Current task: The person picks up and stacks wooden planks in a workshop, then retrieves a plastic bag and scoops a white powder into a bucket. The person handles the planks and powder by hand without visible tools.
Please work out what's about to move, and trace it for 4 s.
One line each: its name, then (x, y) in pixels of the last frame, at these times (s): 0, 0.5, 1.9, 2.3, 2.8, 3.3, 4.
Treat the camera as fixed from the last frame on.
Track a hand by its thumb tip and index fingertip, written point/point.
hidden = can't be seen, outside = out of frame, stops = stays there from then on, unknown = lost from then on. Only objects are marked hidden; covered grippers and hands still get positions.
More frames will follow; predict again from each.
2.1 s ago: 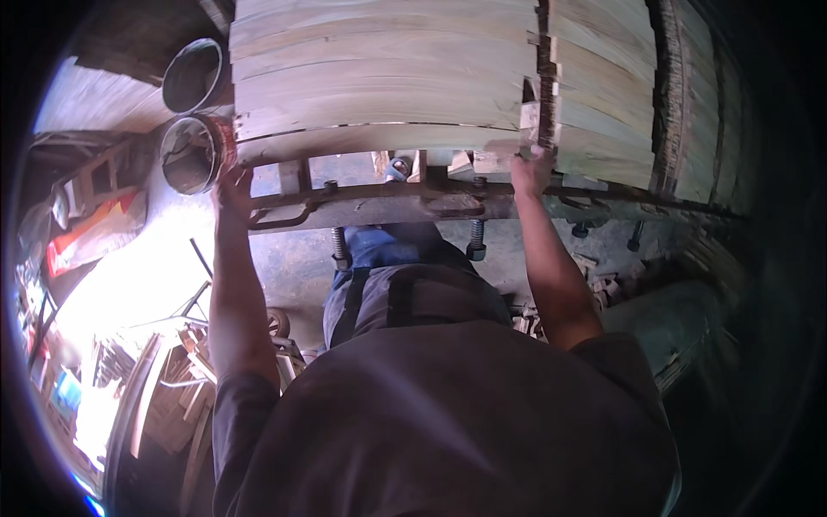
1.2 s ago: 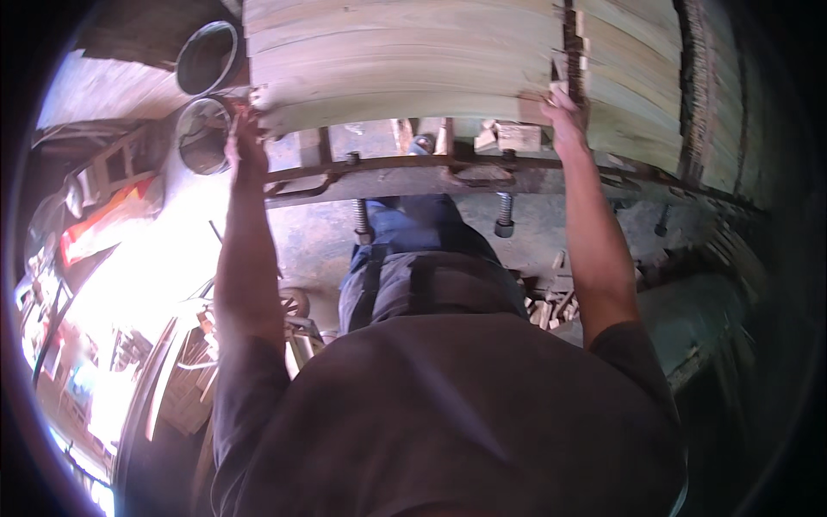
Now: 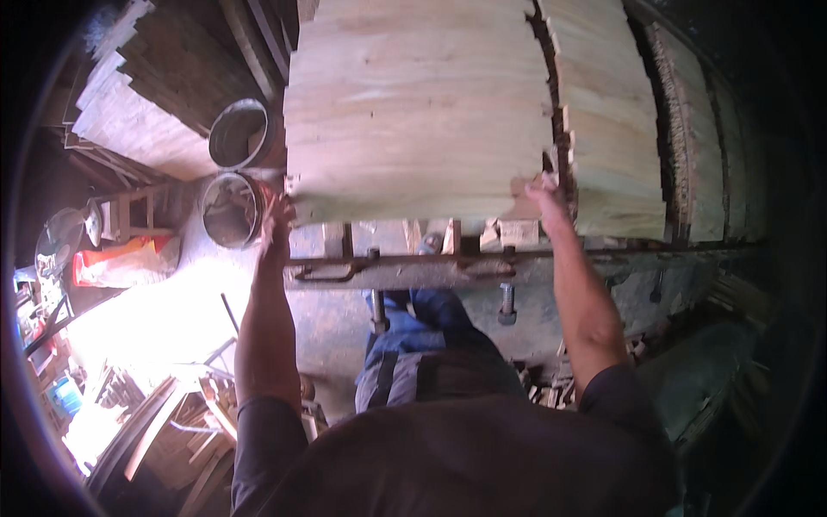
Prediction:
left hand: (283, 206)/(283, 191) (338, 252)/(321, 230) (297, 419)/(307, 427) (297, 435)/(321, 434) (314, 441)/(327, 430) (297, 442)/(309, 435) (289, 442)/(299, 432)
right hand: (524, 187)/(542, 174) (494, 227)/(495, 219) (248, 298)/(251, 289) (187, 343)/(188, 336) (201, 378)/(201, 374) (214, 388)/(212, 385) (205, 392)/(206, 390)

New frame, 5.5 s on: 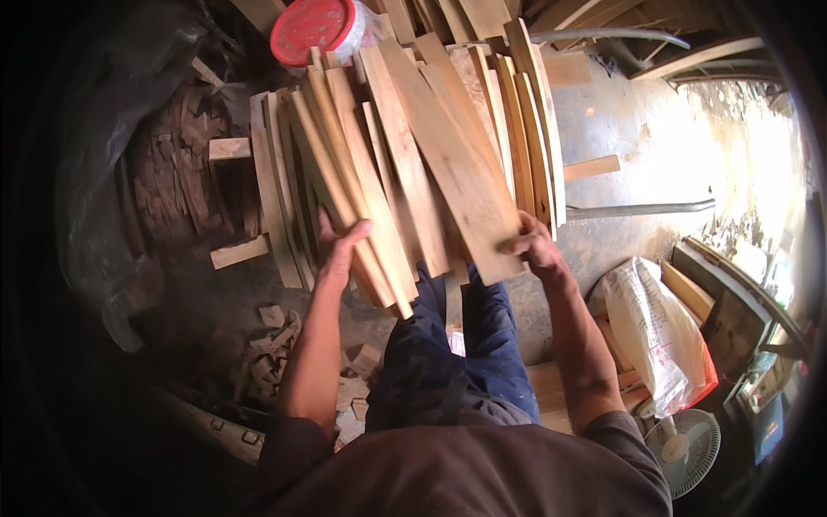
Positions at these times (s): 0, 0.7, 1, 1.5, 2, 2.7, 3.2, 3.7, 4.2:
wide tan wooden plank: (452, 162) (433, 157) (432, 144) hidden hidden hidden hidden hidden hidden
bundle of curved wooden planks: (349, 194) (352, 199) (353, 198) (356, 199) (353, 195) (346, 192) (348, 195) (361, 191) (412, 180)
left hand: (368, 225)/(330, 208) (330, 199)/(327, 201) (348, 201)/(344, 201) (352, 201)/(362, 202) (350, 206)/(357, 199) (364, 207)/(374, 204) (344, 212)/(359, 203) (354, 212)/(365, 202) (452, 217)/(418, 195)
right hand: (512, 241)/(503, 223) (489, 236)/(517, 213) (451, 253)/(467, 223) (526, 252)/(530, 243) (471, 260)/(462, 258) (436, 210)/(443, 208) (418, 211)/(439, 206) (412, 208)/(428, 212) (507, 209)/(504, 199)

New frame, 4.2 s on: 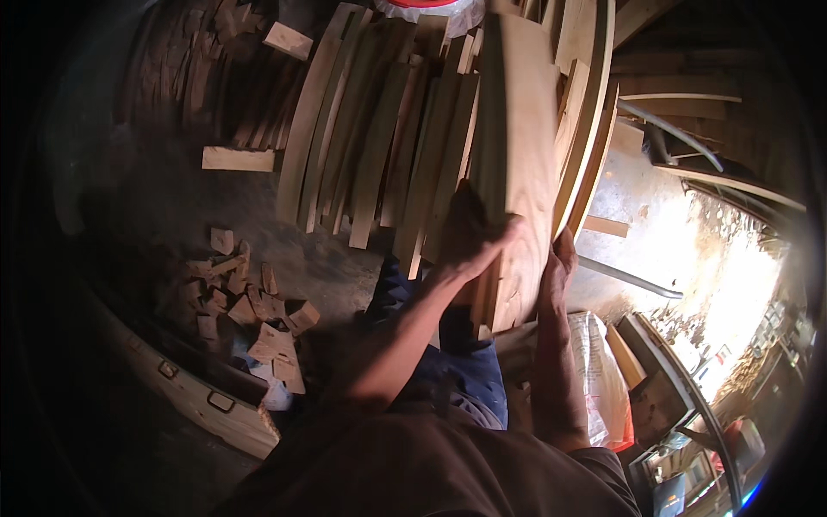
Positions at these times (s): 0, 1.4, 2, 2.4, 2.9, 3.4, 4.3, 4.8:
bundle of curved wooden planks: (519, 174) (558, 233) (558, 233) (558, 233) (558, 233) hidden hidden hidden
curved light wooden plank: hidden (447, 178) (399, 206) (414, 201) (502, 190) (556, 170) (552, 177) (541, 201)
slim tan wooden plank: hidden (514, 159) (515, 143) (548, 166) (538, 194) (529, 185) (529, 174) (522, 194)
pair of curved wooden planks: (314, 116) (314, 116) (314, 116) (314, 116) (314, 116) (314, 116) (314, 116) (341, 121)
left hand: (516, 220)/(480, 184) (394, 238)/(392, 223) (373, 271)/(377, 264) (387, 273)/(392, 269) (468, 274)/(468, 256) (406, 232)/(403, 235) (453, 231)/(416, 210) (338, 202)/(331, 195)
right hand: (546, 232)/(544, 221) (528, 249)/(556, 229) (500, 214)/(531, 179) (542, 252)/(536, 222) (494, 259)/(488, 240) (544, 256)/(556, 233) (511, 240)/(536, 215) (493, 280)/(516, 250)

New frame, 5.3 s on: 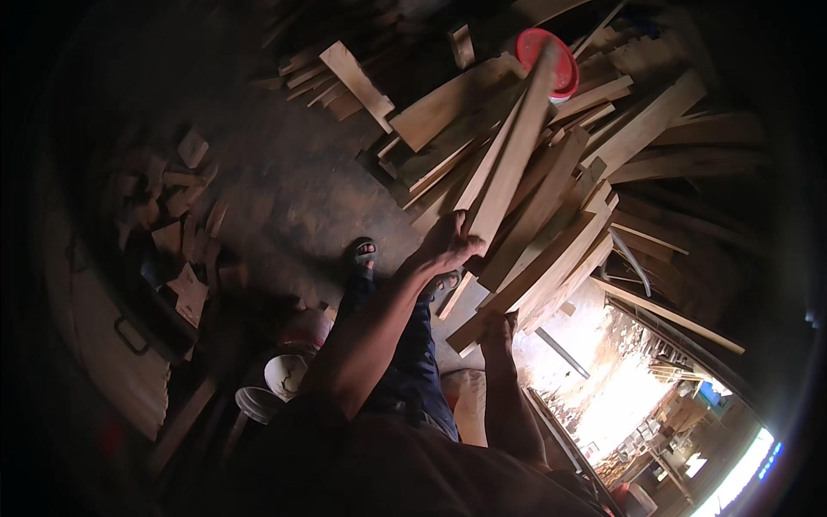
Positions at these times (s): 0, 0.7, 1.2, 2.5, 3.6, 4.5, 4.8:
long brown wooden plank: (532, 207) (495, 241) (487, 229) (520, 226) (505, 185) stops
left hand: (479, 241)/(470, 233) (326, 311)/(322, 290) (306, 326)/(300, 305) (263, 309)/(260, 288) (373, 332)/(358, 305) (352, 361)/(335, 335) (343, 357)/(327, 331)
right hand: (488, 313)/(499, 300) (475, 316)/(493, 284) (480, 335)/(499, 299) (503, 308)/(505, 307) (514, 305)/(517, 302) (518, 294)/(519, 297) (511, 287)/(509, 289)

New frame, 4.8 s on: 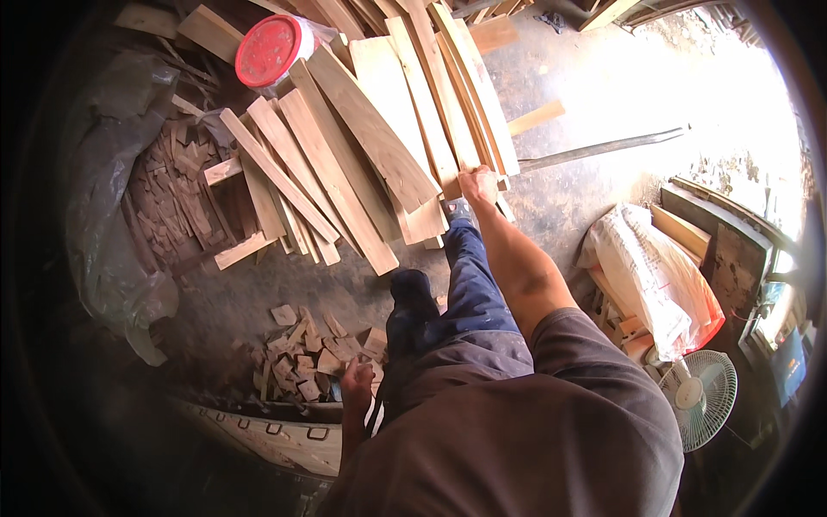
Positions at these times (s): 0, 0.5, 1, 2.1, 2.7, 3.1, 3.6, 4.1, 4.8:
narrow pale wooden strip: (442, 80) (435, 79) (317, 111) (250, 433) (296, 438) (308, 418) (310, 414) stops
left hand: (368, 369)/(360, 359) (375, 373)/(370, 364) (364, 331)/(353, 310) (286, 429)/(283, 432) (325, 428)/(322, 429) (327, 412)/(327, 417) (326, 408)/(326, 417) (350, 413)/(366, 418) (368, 411)/(375, 408)
right hand: (466, 176)/(475, 173) (453, 172)/(460, 154) (409, 232)/(413, 204) (315, 411)/(312, 405) (247, 398)/(247, 396) (252, 407)/(254, 404) (263, 410)/(265, 412) (277, 405)/(279, 405) (275, 407)/(276, 404)

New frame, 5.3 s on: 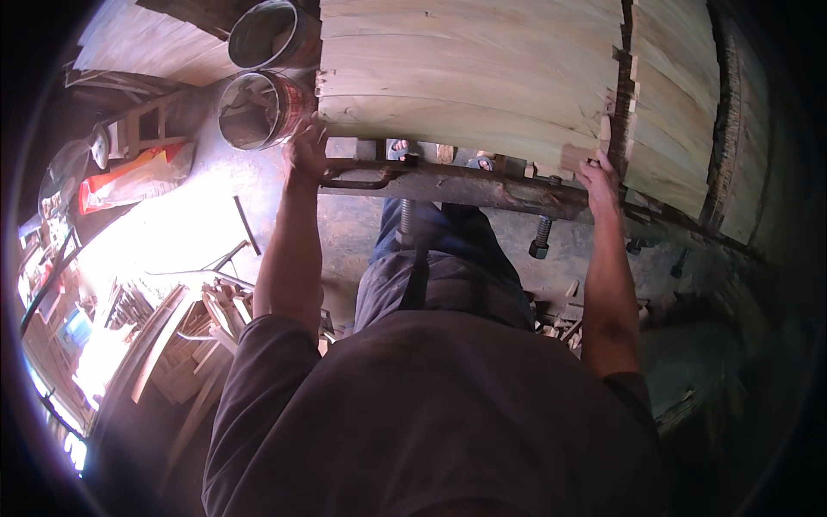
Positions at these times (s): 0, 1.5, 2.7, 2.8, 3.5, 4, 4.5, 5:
narrow pale wooden strip: (459, 134) (454, 138) (450, 140) (453, 136) (431, 177) (397, 69) outside hidden
left hand: (307, 126)/(309, 113) (318, 127)/(322, 117) (298, 137)/(291, 119) (294, 137)/(290, 118) (309, 226)/(313, 194) (290, 133)/(303, 102) outside outside
right hand: (581, 160)/(592, 149) (578, 159)/(589, 148) (590, 170)/(605, 156) (597, 171)/(611, 158) (424, 169)/(435, 152) (366, 162)/(391, 149) (337, 160)/(337, 155) (356, 153)/(371, 145)

